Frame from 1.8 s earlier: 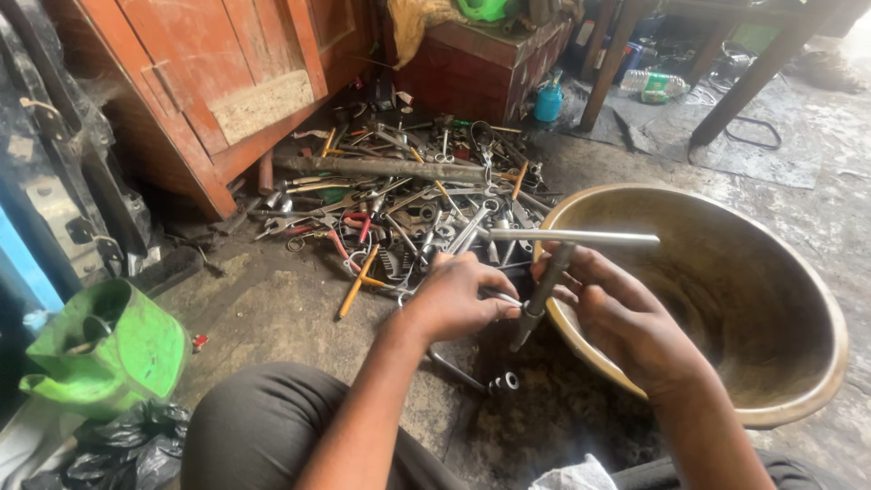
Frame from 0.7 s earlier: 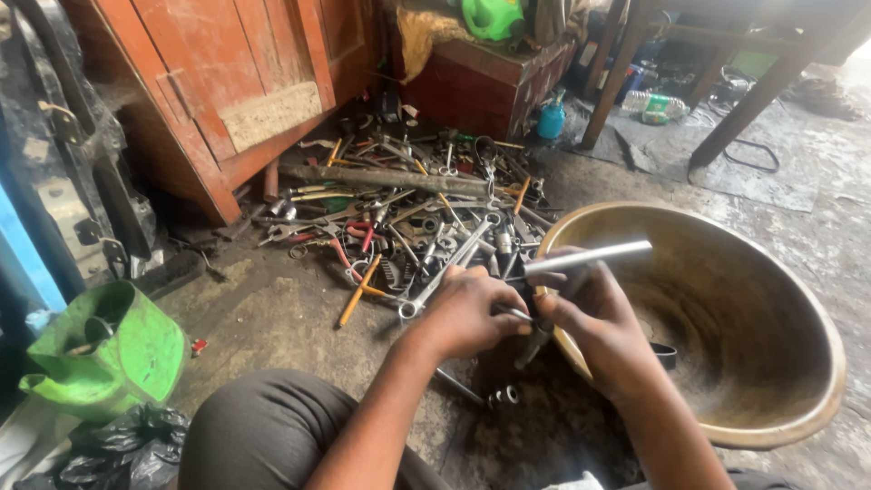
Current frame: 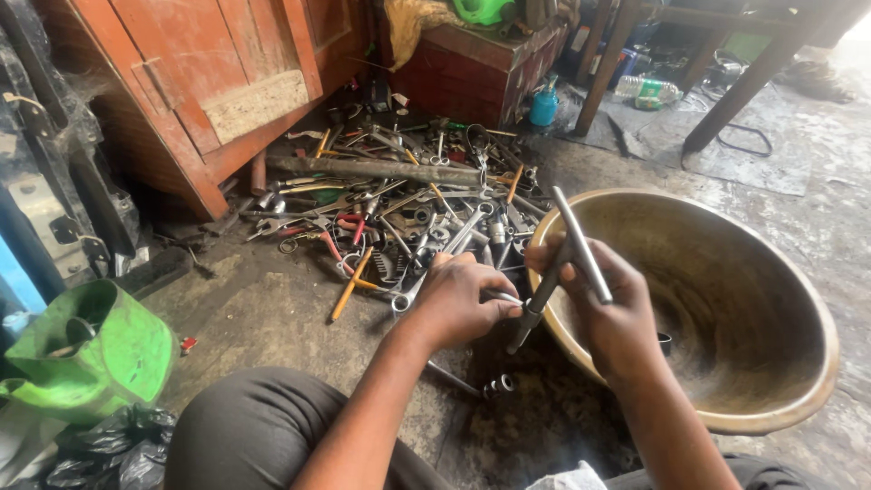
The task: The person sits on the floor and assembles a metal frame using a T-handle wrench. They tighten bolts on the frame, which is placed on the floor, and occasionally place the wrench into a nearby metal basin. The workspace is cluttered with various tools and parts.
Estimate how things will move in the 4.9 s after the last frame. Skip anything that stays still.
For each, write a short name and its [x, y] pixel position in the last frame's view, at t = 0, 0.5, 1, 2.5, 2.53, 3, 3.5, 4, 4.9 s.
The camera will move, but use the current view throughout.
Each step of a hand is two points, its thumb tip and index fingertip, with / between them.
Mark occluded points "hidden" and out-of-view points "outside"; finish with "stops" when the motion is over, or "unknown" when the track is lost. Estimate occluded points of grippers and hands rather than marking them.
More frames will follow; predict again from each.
right hand: [561, 274]/[558, 244] [556, 284]/[540, 249] [553, 279]/[541, 255] [543, 277]/[552, 259] [541, 278]/[550, 255] [533, 280]/[553, 265] [527, 277]/[554, 263] [528, 280]/[544, 267] [528, 294]/[541, 276]

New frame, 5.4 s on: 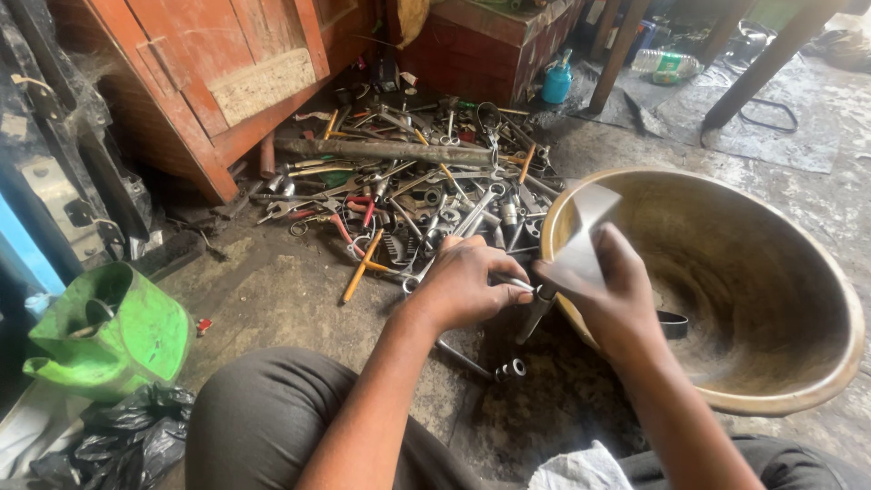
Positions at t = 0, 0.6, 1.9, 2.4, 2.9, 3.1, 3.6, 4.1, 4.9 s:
metal T-handle wrench: [572, 256] [578, 252] [563, 241] [564, 241] [562, 238] [569, 238] [559, 236] [584, 228] [596, 241]
C-shaped metal frame: [512, 280] [515, 284] [514, 272] [512, 272] [511, 269] [511, 271] [507, 269] [499, 242] [530, 253]
left hand: [527, 300]/[523, 281] [533, 304]/[528, 285] [535, 288]/[528, 275] [534, 288]/[531, 276] [531, 282]/[523, 267] [530, 291]/[526, 276] [523, 287]/[519, 272] [568, 323]/[566, 289] [506, 308]/[512, 235]
right hand: [546, 273]/[560, 251] [544, 266]/[553, 236] [562, 252]/[560, 231] [556, 252]/[556, 236] [561, 248]/[543, 244] [540, 250]/[552, 245] [561, 249]/[563, 245] [565, 247]/[558, 229] [575, 265]/[561, 247]

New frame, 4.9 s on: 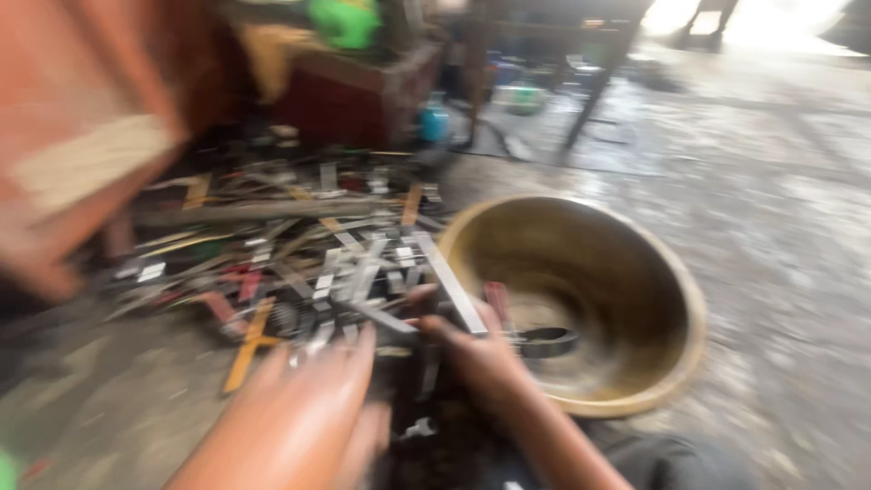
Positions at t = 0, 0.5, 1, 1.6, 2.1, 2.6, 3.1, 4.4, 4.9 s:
metal T-handle wrench: [444, 293] [425, 294] [417, 304] [427, 322] [424, 303] [423, 295] [426, 303] [414, 301] [417, 311]
C-shaped metal frame: [381, 318] [377, 336] [372, 346] [380, 351] [372, 341] [376, 332] [376, 337] stops
left hand: [360, 390]/[352, 308] [360, 341]/[373, 316] [384, 365]/[369, 343] [379, 366]/[376, 343] [396, 365]/[381, 339] [396, 355]/[376, 331] [399, 360]/[379, 339] stops
right hand: [426, 324]/[415, 304] [400, 324]/[408, 303] [410, 331]/[411, 310] [379, 348]/[382, 305] [392, 331]/[405, 311] [405, 319]/[412, 291] [395, 331]/[402, 299] [412, 324]/[411, 305] [400, 333]/[404, 311]

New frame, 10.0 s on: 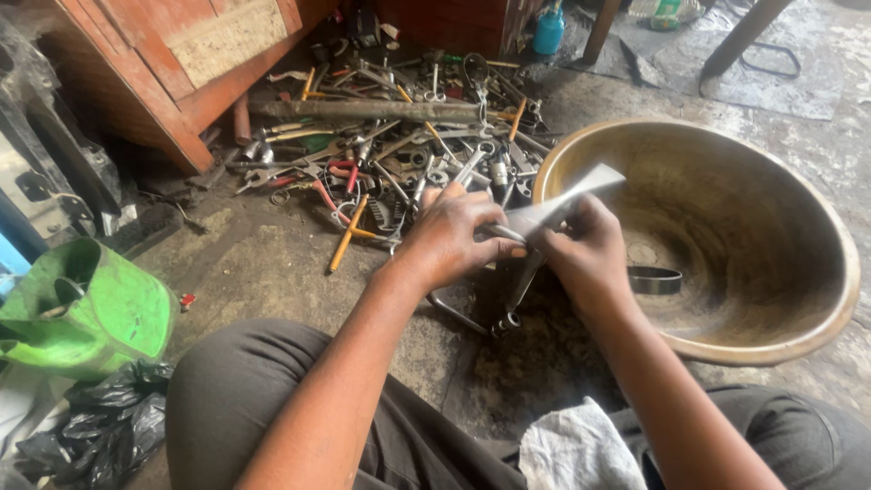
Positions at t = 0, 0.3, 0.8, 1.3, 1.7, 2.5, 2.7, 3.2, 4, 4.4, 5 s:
left hand: [522, 253]/[512, 223] [517, 253]/[500, 235] [523, 250]/[500, 234] [519, 251]/[496, 229] [518, 250]/[495, 228] [524, 246]/[498, 224] [527, 250]/[513, 221] [521, 250]/[496, 232] stops
right hand: [523, 228]/[535, 219] [543, 246]/[528, 215] [534, 233]/[526, 213] [532, 226]/[535, 212] [532, 228]/[527, 213] [545, 231]/[539, 217] [531, 229]/[545, 213] [541, 225]/[541, 207] [536, 226]/[536, 206] [544, 230]/[524, 213] [535, 235]/[537, 219]

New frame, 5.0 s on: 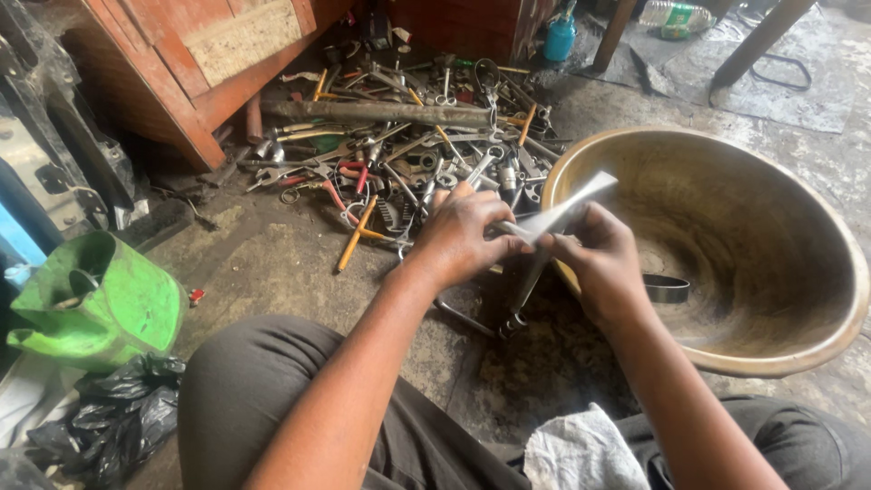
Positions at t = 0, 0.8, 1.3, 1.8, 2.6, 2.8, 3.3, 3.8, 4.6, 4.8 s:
right hand: [544, 237]/[546, 222] [548, 231]/[541, 214] [548, 232]/[538, 214] [553, 221]/[531, 214] [535, 240]/[534, 214] [553, 233]/[541, 221] [549, 234]/[536, 217] [551, 243]/[532, 221] [543, 236]/[543, 224] [533, 230]/[544, 217]

